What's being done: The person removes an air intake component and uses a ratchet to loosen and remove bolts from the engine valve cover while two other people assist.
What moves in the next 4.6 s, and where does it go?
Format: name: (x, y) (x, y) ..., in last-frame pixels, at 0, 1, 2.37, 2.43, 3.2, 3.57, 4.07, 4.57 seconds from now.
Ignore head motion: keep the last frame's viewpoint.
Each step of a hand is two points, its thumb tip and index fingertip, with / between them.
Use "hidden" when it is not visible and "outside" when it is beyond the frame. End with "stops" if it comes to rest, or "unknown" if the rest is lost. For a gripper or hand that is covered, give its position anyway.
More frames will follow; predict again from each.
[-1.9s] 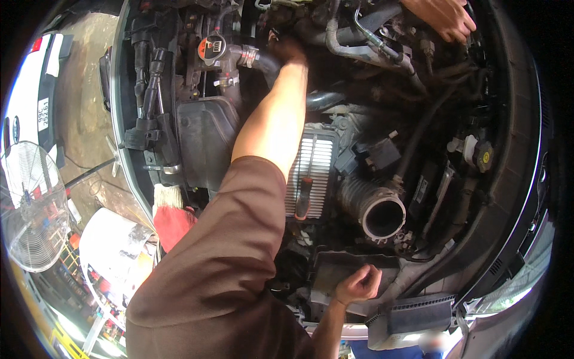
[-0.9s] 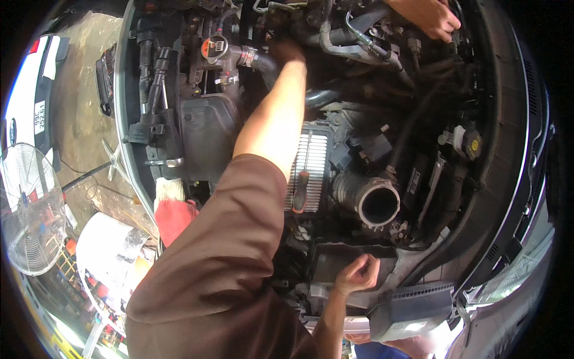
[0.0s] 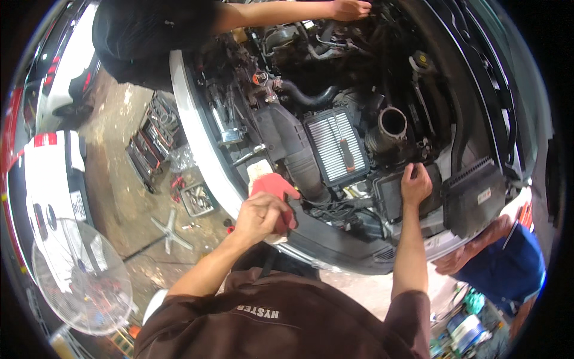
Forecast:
left hand: (275, 204)/(279, 215) (260, 235)/(268, 240) (301, 307)/(305, 296) (299, 308)/(303, 297) (291, 232)/(294, 207) (288, 208)/(287, 197) (229, 205)/(222, 201) (228, 258)/(223, 261)
right hand: (411, 163)/(414, 170) (273, 249)/(276, 243) (307, 300)/(313, 295) (304, 299)/(309, 293) (365, 241)/(366, 243) (363, 234)/(362, 238) (360, 237)/(359, 243) (356, 238)/(356, 244)

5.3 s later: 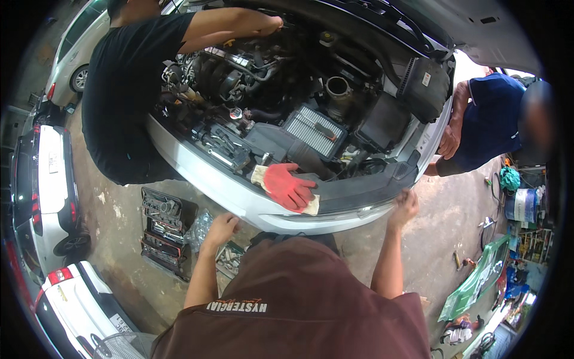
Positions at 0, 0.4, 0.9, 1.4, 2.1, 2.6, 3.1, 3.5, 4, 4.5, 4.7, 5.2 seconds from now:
left hand: (236, 219)/(237, 222) (237, 266)/(234, 265) (243, 236)/(239, 232) (232, 232)/(232, 231) (249, 243)/(252, 243) (323, 277)/(324, 278) (392, 254)/(391, 255) (378, 260)/(377, 262) (366, 264)/(364, 266) (351, 275)/(347, 276) (347, 288)/(344, 289) (339, 305)/(336, 306)
right hand: (411, 190)/(402, 191) (326, 288)/(326, 292) (344, 245)/(338, 255) (317, 257)/(316, 263) (385, 172)/(387, 173) (351, 166)/(355, 160) (349, 154)/(353, 152) (351, 159)/(353, 158) (350, 165)/(351, 161) (349, 168)/(349, 163) (349, 171)/(350, 166) (349, 175)/(353, 171)

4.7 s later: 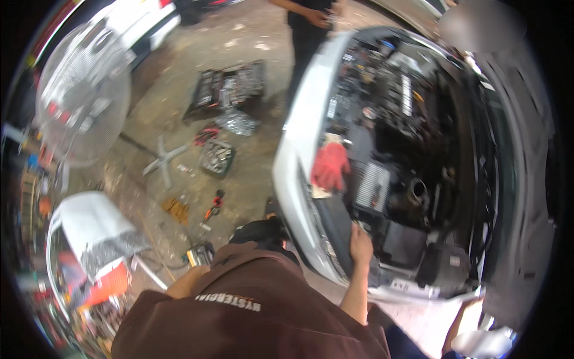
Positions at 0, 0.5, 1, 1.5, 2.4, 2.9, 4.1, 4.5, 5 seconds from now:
steel extension bar with long socket: hidden hidden hidden hidden hidden (280, 43) (357, 66) (357, 68) (350, 48)
left hand: (225, 270)/(222, 268) (204, 266)/(202, 265) (210, 249)/(206, 247) (210, 231)/(208, 234) (252, 38)/(252, 40) (285, 29)/(284, 31) (349, 65)/(347, 64) (347, 64)/(348, 63) (351, 44)/(359, 41)
right hand: (355, 224)/(356, 227) (353, 225)/(353, 232) (353, 224)/(354, 229) (354, 224)/(355, 229) (360, 159)/(361, 160) (374, 176)/(372, 177) (347, 70)/(344, 73) (356, 74)/(360, 76) (353, 76)/(357, 77)

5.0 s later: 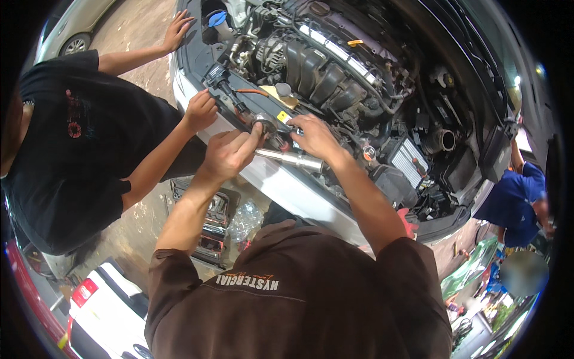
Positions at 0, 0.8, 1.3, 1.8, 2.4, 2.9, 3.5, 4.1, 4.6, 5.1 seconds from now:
ratchet wrench with red and black handle: (277, 141) (359, 189) (393, 252) (401, 273) (366, 277) (421, 143) (414, 32) (396, 31) (398, 45) (402, 62)
steel extension bar with long socket: (278, 156) (214, 193) (372, 327) (390, 251) (368, 267) (405, 124) (403, 41) (391, 41) hidden hidden
left hand: (258, 138)/(261, 124) (229, 174)/(259, 200) (412, 314)/(387, 295) (394, 233)/(404, 247) (359, 246)/(355, 258) (408, 108)/(407, 88) (404, 42)/(396, 36) (389, 46)/(384, 41) (398, 38)/(393, 31) (393, 31)/(394, 39)
right hand: (293, 135)/(290, 124) (375, 176)/(367, 157) (420, 255)/(405, 237) (416, 293)/(423, 268) (388, 303)/(392, 291) (434, 170)/(452, 126) (417, 36)/(414, 21) (412, 40)/(403, 30) (404, 50)/(396, 34) (417, 65)/(421, 81)

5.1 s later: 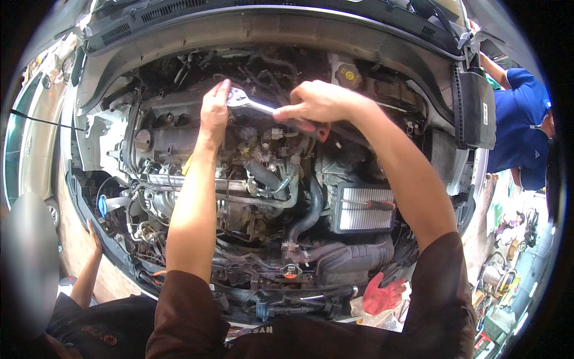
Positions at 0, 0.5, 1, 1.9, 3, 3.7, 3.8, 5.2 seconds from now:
ratchet wrench with red and black handle: (269, 109) (259, 129) (269, 102) (270, 109) (275, 98) (283, 97) (283, 97) (272, 96)
left hand: (227, 82)/(239, 89) (232, 82)/(242, 94) (225, 81)/(235, 90) (224, 82)/(242, 97) (258, 91)/(253, 96) (262, 91)/(255, 98) (262, 90)/(255, 98) (253, 108)/(241, 93)
right hand: (276, 117)/(304, 123) (272, 161)/(275, 145) (282, 116)/(311, 112) (290, 126)/(303, 115) (275, 104)/(302, 100) (279, 101)/(310, 98) (279, 102)/(310, 98) (291, 104)/(303, 94)

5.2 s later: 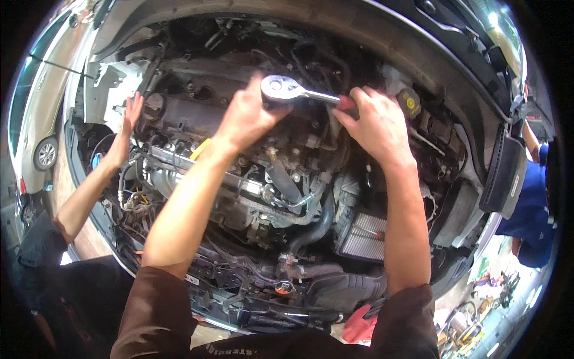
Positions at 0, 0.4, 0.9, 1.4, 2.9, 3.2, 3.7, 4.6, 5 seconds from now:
ratchet wrench with red and black handle: (318, 96) (318, 68) (271, 4) (313, 67) (271, 10) (256, 24) (261, 57) (268, 87) (271, 74)
steel extension bar with long socket: hidden hidden (227, 67) hidden (230, 68) (223, 81) hidden hidden hidden
left hand: (293, 103)/(283, 81) (281, 90)/(277, 80) (234, 43)/(223, 43) (278, 90)/(276, 77) (236, 48)/(223, 41) (228, 64)/(217, 60) (238, 85)/(234, 77) (241, 96)/(238, 87) (233, 93)/(229, 75)
right hand: (337, 112)/(354, 104) (345, 76)/(347, 70) (316, 13)/outside (344, 76)/(347, 67) (329, 24)/(334, 15) (301, 28)/(305, 22) (288, 58)/(289, 43) (296, 107)/(298, 99) (297, 88)/(316, 70)

